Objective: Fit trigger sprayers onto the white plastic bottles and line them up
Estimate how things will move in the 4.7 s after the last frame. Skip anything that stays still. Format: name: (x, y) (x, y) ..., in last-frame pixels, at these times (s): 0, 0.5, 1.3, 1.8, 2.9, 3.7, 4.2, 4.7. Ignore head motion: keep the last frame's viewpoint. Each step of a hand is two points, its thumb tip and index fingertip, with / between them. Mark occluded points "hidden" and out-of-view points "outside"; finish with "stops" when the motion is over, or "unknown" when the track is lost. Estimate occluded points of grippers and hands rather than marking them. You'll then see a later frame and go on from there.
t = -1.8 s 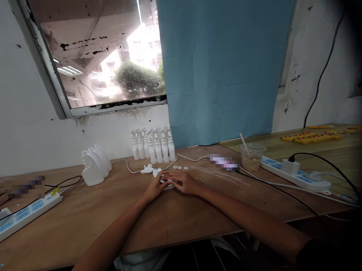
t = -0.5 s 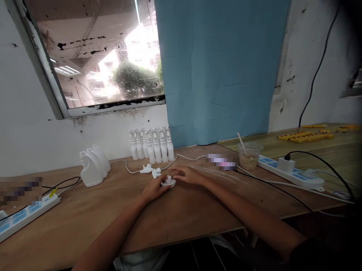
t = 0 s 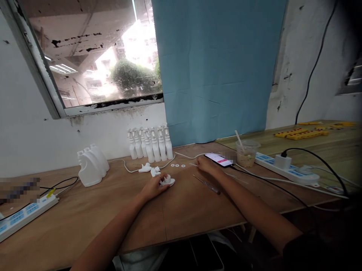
white trigger sprayer: (167, 181) (168, 181) (168, 181) (167, 182) (167, 181) (166, 179) (174, 174) (178, 170)
thin clear dip tube: (212, 170) (213, 166) (208, 156) (174, 153) (166, 164) (159, 167) (172, 158) (173, 152)
left hand: (169, 186)/(168, 178) (169, 186)/(168, 177) (169, 187)/(168, 178) (169, 187)/(168, 175) (169, 187)/(166, 175) (168, 183)/(161, 174) (118, 162)/(108, 158) (103, 174)/(81, 175)
right hand: (201, 165)/(198, 167) (200, 161)/(193, 159) (194, 147)/(191, 143) (165, 172)/(166, 172) (166, 173)/(168, 175) (175, 176)/(164, 169) (175, 174)/(169, 165) (176, 173)/(173, 161)

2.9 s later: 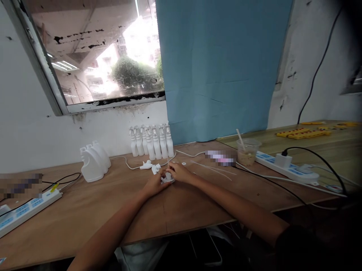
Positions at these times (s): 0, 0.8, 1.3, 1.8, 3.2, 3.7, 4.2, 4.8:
white trigger sprayer: (168, 178) (167, 176) (175, 171) (179, 167) (207, 139) (185, 151) (185, 156) (185, 155)
thin clear dip tube: (168, 160) (161, 163) (174, 154) (175, 148) (184, 147) (179, 158) hidden hidden
white plastic bottle: (90, 167) (90, 167) (90, 167) (92, 164) (138, 160) (155, 165) (157, 167) (158, 167)
left hand: (170, 183)/(167, 172) (169, 180)/(162, 171) (120, 158)/(110, 155) (106, 171)/(84, 171) (133, 170)/(132, 157) (147, 176)/(149, 161) (149, 179)/(152, 163) (150, 179)/(153, 163)
right hand: (168, 170)/(169, 172) (176, 173)/(165, 166) (176, 171)/(171, 162) (177, 170)/(175, 158) (202, 141)/(201, 143) (183, 157)/(182, 153) (181, 162)/(180, 156) (180, 160)/(182, 156)

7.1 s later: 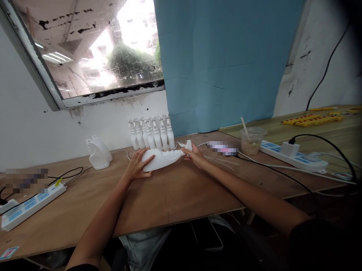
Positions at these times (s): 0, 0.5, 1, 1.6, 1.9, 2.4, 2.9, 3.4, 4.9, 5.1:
white trigger sprayer: (188, 146) (188, 145) (188, 147) (190, 150) (191, 151) (192, 151) (194, 147) (104, 116) (141, 122) (141, 122)
white plastic bottle: (159, 159) (159, 159) (160, 161) (161, 160) (161, 161) (162, 161) (164, 161) (126, 138) (145, 141) (145, 141)
left hand: (151, 170)/(154, 156) (151, 171)/(153, 154) (151, 173)/(154, 156) (151, 172)/(155, 157) (152, 172)/(156, 157) (153, 173)/(156, 158) (153, 165)/(153, 151) (128, 147)/(123, 147) (148, 153)/(145, 154) (147, 161)/(146, 158)
right hand: (181, 148)/(184, 145) (183, 156)/(179, 142) (182, 155)/(179, 145) (183, 146)/(183, 146) (183, 148)/(184, 148) (185, 149)/(184, 149) (187, 144)/(185, 143) (189, 140)/(185, 136) (179, 161)/(178, 157) (178, 162)/(178, 160)

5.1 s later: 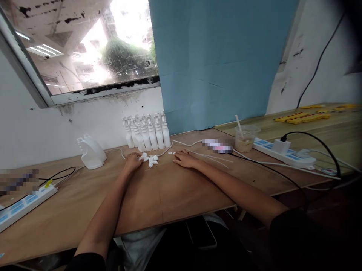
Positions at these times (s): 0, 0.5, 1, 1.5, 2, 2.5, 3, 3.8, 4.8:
white trigger sprayer: (144, 157) (145, 154) (170, 165) stops
small white ring gasket: (174, 154) (176, 162) (170, 154) hidden hidden hidden hidden hidden hidden
thin clear dip tube: hidden (211, 159) (211, 159) (211, 159) (211, 159) (211, 159) (207, 157) (189, 131) (170, 138)
left hand: (143, 159)/(142, 157) (147, 157)/(145, 156) (168, 169)/(166, 167) (167, 169)/(165, 166) (168, 169)/(169, 161) (171, 168)/(169, 164) (171, 170)/(171, 163) (172, 170)/(171, 160) (172, 172)/(170, 163)
right hand: (174, 161)/(173, 158) (177, 161)/(176, 163) (173, 155)/(169, 156) (169, 164)/(166, 164) (169, 167)/(169, 165) (169, 166)/(170, 166) (195, 154)/(195, 155) (179, 142)/(179, 144) (168, 156)/(171, 160)

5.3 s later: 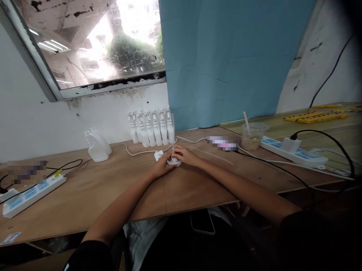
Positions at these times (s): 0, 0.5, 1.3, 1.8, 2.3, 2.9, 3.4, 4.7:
white trigger sprayer: (174, 161) (174, 162) (172, 158) (180, 144) (180, 144) (186, 137) (207, 125) (203, 131)
thin clear dip tube: (174, 139) (172, 145) (173, 143) (181, 123) (180, 125) (179, 127) (186, 128) (186, 134)
white plastic bottle: (97, 149) (97, 149) (97, 149) (98, 147) (96, 147) (101, 148) hidden (161, 175)
left hand: (176, 166)/(172, 161) (176, 166)/(172, 162) (165, 151)/(162, 146) (109, 152)/(97, 153) (108, 154)/(91, 158) (106, 152)/(99, 153) unknown
right hand: (172, 155)/(175, 158) (171, 157)/(176, 157) (179, 156)/(167, 152) (183, 147)/(178, 139) (183, 146)/(178, 138) (185, 141)/(185, 132) (206, 125)/(201, 125) (203, 129)/(199, 130)

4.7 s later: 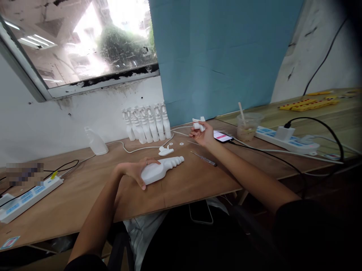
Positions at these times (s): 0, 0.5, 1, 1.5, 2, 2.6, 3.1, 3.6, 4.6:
white trigger sprayer: (199, 124) (206, 122) (207, 121) (186, 130) (181, 139) stops
thin clear dip tube: (181, 128) (184, 127) (185, 126) (176, 140) hidden hidden hidden hidden hidden
white plastic bottle: (158, 171) (132, 147) (138, 149) (144, 151) (149, 154) stops
left hand: (143, 190)/(159, 164) (116, 142)/(129, 141) unknown
right hand: (199, 122)/(195, 123) (207, 120)/(203, 121) (209, 119)/(205, 121) (184, 132)/(182, 134) (176, 147)/(176, 141) (175, 145)/(177, 140) stops

